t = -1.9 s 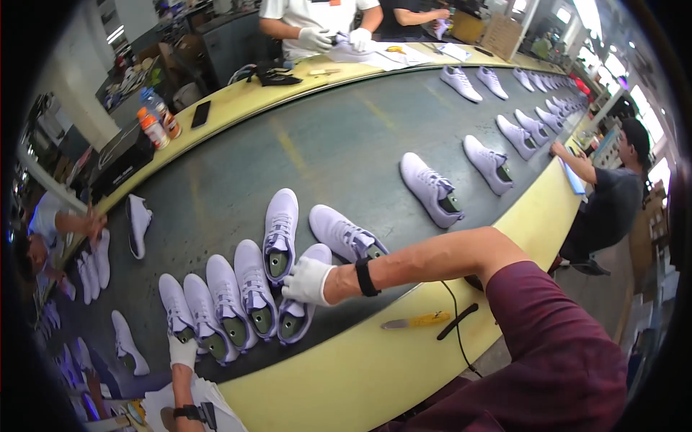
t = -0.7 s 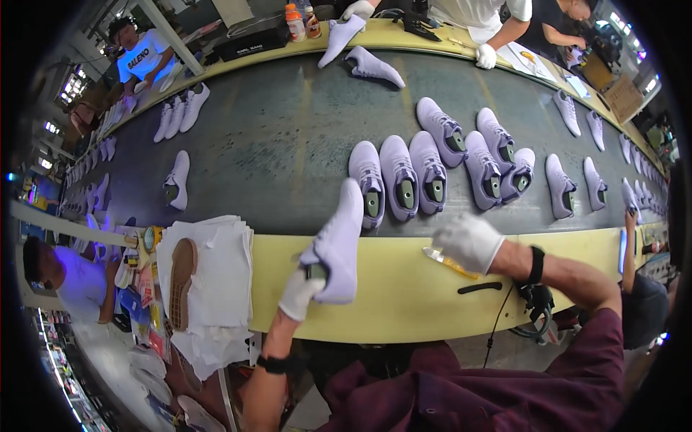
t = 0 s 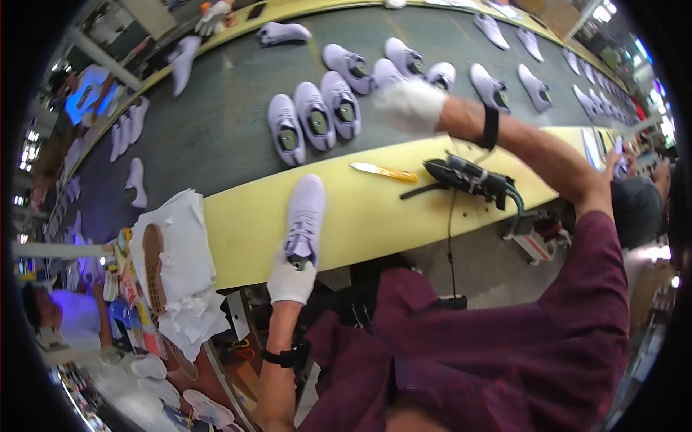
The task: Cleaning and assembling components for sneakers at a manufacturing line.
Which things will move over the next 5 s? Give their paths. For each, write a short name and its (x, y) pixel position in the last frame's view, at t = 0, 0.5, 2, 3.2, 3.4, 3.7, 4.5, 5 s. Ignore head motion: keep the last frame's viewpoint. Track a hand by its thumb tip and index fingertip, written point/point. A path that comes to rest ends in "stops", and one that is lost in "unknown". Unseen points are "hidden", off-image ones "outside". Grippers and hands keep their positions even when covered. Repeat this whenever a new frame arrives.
lavender sneaker: (305, 221) (301, 224) (303, 234) (295, 221) (290, 217) (296, 216) (323, 238) (321, 232)
lavender sneaker: (348, 68) (342, 73) (293, 105) stops
black corded hand iron: (467, 178) (467, 178) (477, 158) (439, 173) (439, 173) (439, 173) (474, 155) (422, 215)
left hand: (305, 261)/(282, 243) (302, 263)/(285, 247) (301, 262)/(300, 254) (322, 253)/(291, 242) (320, 249)/(288, 239) (325, 249)/(290, 238) (322, 259)/(330, 242) (299, 225)/(323, 214)
right hand: (389, 118)/(382, 116) (341, 64)/(335, 59) (486, 141)/(493, 125) (319, 247)/(311, 238) (315, 244)/(307, 238) (321, 242)/(310, 241) (476, 143)/(485, 134) (437, 224)/(442, 206)

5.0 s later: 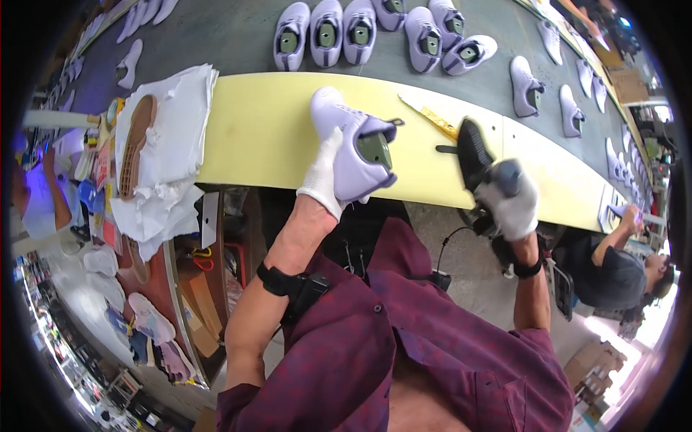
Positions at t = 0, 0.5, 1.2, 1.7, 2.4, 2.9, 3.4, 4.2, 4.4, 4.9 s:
lavender sneaker: (353, 145) (358, 127) (334, 139) (322, 125) (315, 120) (315, 120) (315, 120) (325, 116) (324, 116) (325, 121)
yellow-handled knife: (430, 117) (430, 117) (430, 117) (430, 117) (430, 117) (430, 117) (430, 117) (421, 110) (387, 152) (367, 168)
black corded hand iron: (483, 167) (459, 153) (512, 161) (490, 134) hidden hidden (509, 159) stops
small wad of white tissue paper: hidden hidden hidden hidden (167, 205) (180, 228) (303, 196) (355, 163) stops
large crumpled white tissue paper: (157, 214) (157, 214) (157, 214) (157, 214) (129, 224) (149, 214) (164, 212) stops
left hand: (333, 127)/(358, 128) (337, 106)/(369, 120) (347, 178)/(329, 149) (326, 173)/(308, 150) (157, 220)/(146, 207) (173, 176)/(165, 156) (266, 202)/(266, 184) (342, 171)/(338, 157) (341, 159)/(322, 132) (340, 169)/(301, 128)
right hand: (476, 187)/(488, 173) (443, 187)/(471, 167) (506, 140)/(515, 141) (475, 115)/(477, 100) (182, 192)/(174, 189) (190, 231)/(189, 232) (313, 196)/(310, 189) (426, 120)/(432, 115) (404, 167)/(403, 163) (372, 173)/(376, 172)

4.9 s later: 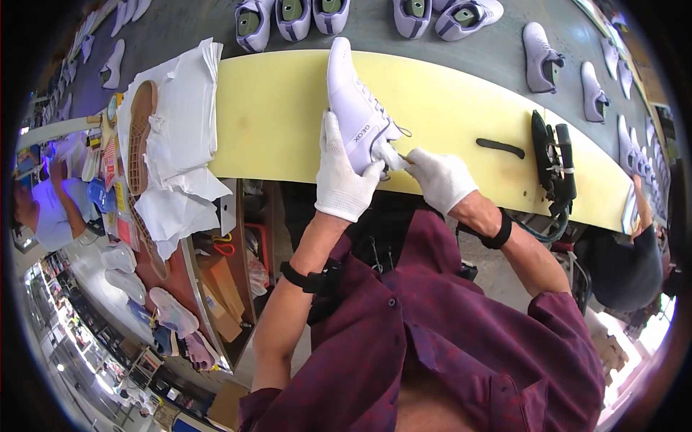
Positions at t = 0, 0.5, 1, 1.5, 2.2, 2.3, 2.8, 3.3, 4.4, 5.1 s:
lavender sneaker: (357, 108) (349, 105) (353, 108) (346, 108) (308, 116) stops
yellow-handled knife: (404, 161) (388, 156) (392, 158) (377, 154) (327, 133) (346, 135) (432, 107) hidden hidden (434, 133)
left hand: (374, 161)/(329, 115) (370, 155)/(320, 117) (367, 164)/(319, 121) (366, 166)/(320, 123) (368, 170)/(357, 152) (381, 170)/(376, 154) (187, 212)/(181, 206) (179, 218)/(178, 218) (161, 217)/(162, 221) (154, 228)/(157, 224)
right hand: (410, 167)/(414, 165) (389, 161)/(395, 161) (402, 167)/(413, 169) (388, 161)/(397, 158) (348, 145)/(339, 119) (368, 158)/(358, 136) (444, 114)/(443, 96) (181, 219)/(167, 210) (134, 205)/(136, 197) (160, 220)/(149, 204)

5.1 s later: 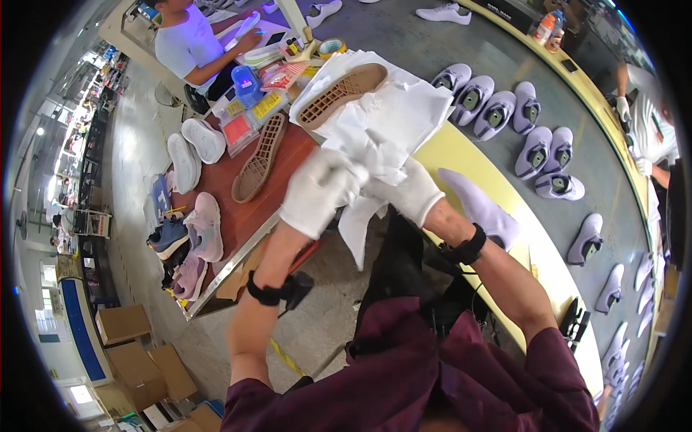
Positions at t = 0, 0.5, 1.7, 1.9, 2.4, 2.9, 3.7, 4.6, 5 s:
lavender sneaker: (481, 207) (481, 207) (488, 208) (489, 208) (488, 208) (486, 204) (487, 208) (498, 218) (502, 217)
yellow-handled knife: (535, 275) (535, 275) (535, 263) (546, 260) (513, 260) (503, 254) (518, 263) (509, 231) (516, 254)
large crumpled white tissue paper: (365, 173) (442, 251) (507, 252) (510, 249) (511, 240) (509, 237) (511, 241) (495, 243) (503, 258)
left hand: (344, 170)/(344, 169) (434, 255)/(436, 254) (481, 236)/(498, 205) (488, 236)/(501, 202) (487, 241)/(500, 197) (487, 240)/(498, 205) (494, 239)/(508, 204) (474, 234)/(501, 197) (484, 230)/(504, 196)
right hand: (368, 173)/(366, 153) (441, 269)/(436, 271) (530, 282)/(540, 279) (537, 282)/(541, 279) (502, 277)/(504, 281) (490, 263)/(480, 281) (504, 276)/(495, 289) (499, 247)/(494, 257) (507, 268)/(498, 281)

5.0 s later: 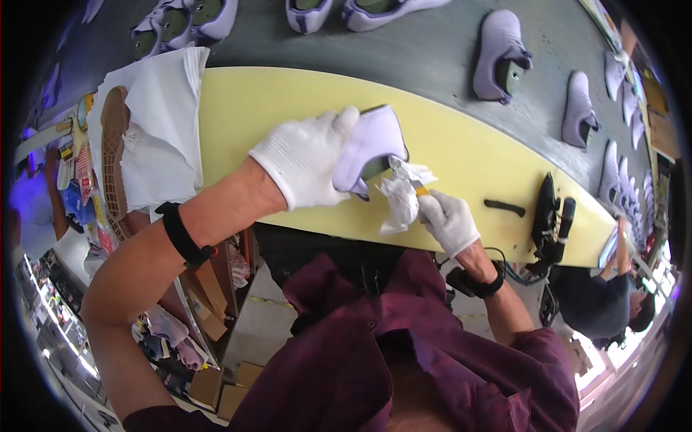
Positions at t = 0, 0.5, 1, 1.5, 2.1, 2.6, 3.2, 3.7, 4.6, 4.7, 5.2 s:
lavender sneaker: (362, 149) (341, 161) (350, 161) (365, 154) (369, 133) (378, 134) (361, 155) (353, 155) (361, 164) (359, 160) (362, 176)
yellow-handled knife: (416, 187) (392, 168) (415, 195) (405, 186) (390, 176) (387, 163) (390, 165) (373, 185) (382, 179) (376, 175) (429, 174)
large crumpled white tissue paper: (402, 192) (378, 168) (381, 172) (384, 178) (376, 173) (373, 170) (373, 174) (380, 166) hidden hidden hidden
left hand: (346, 179)/(348, 112) (375, 185)/(360, 100) (373, 171)/(358, 104) (366, 175)/(349, 110) (358, 175)/(341, 112) (361, 172)/(339, 114) (340, 182)/(318, 121) (339, 184)/(327, 124) (342, 183)/(327, 118) (342, 180)/(331, 114) (321, 177)/(334, 119)
right hand: (416, 198)/(414, 213) (391, 194)/(387, 184) (423, 208)/(425, 227) (409, 197)/(420, 209) (390, 187)/(390, 193) (385, 170)/(384, 175) (398, 174)/(405, 187) (383, 200)/(375, 195) (386, 190)/(394, 196) (384, 187)/(391, 195) (411, 180)/(423, 113)

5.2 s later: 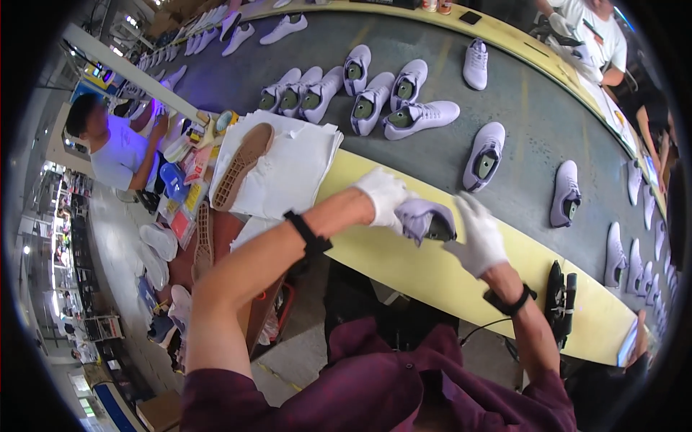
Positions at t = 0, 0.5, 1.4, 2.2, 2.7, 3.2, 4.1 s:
lavender sneaker: (424, 219) (388, 204) (285, 63) stops
lavender sneaker: (278, 91) (278, 91) (278, 91) (278, 91) (278, 91) (239, 101) (447, 149)
lavender sneaker: (299, 92) (299, 92) (299, 92) (299, 92) (299, 92) (255, 108) (475, 135)
lavender sneaker: (321, 94) (321, 94) (321, 94) (321, 94) (321, 94) (272, 119) (498, 146)
lavender sneaker: (357, 69) (357, 69) (357, 69) (357, 69) (357, 69) (322, 65) (520, 145)
lavender sneaker: (371, 104) (371, 104) (371, 104) (477, 136) (540, 164) stops
lavender sneaker: (409, 84) (409, 84) (409, 84) (504, 138) (561, 166) stops
lavender sneaker: (422, 119) (422, 119) (422, 119) (541, 165) (565, 174) (583, 182) (583, 182)
lavender sneaker: (484, 157) (484, 157) (484, 157) (516, 182) (570, 202) stops
yellow-handled knife: (460, 243) (492, 244) stops
left hand: (396, 229)/(411, 198) (410, 237)/(389, 220) (308, 76)/(301, 67) (485, 164)/(467, 136) (401, 93)/(384, 81) (254, 116)/(254, 111) (439, 161)/(445, 163)
right hand: (450, 243)/(460, 198) (387, 268)/(410, 234) (496, 181)/(517, 161) (537, 186)/(551, 170) (500, 141)/(503, 116) (318, 87)/(334, 70) (517, 179)/(523, 166)

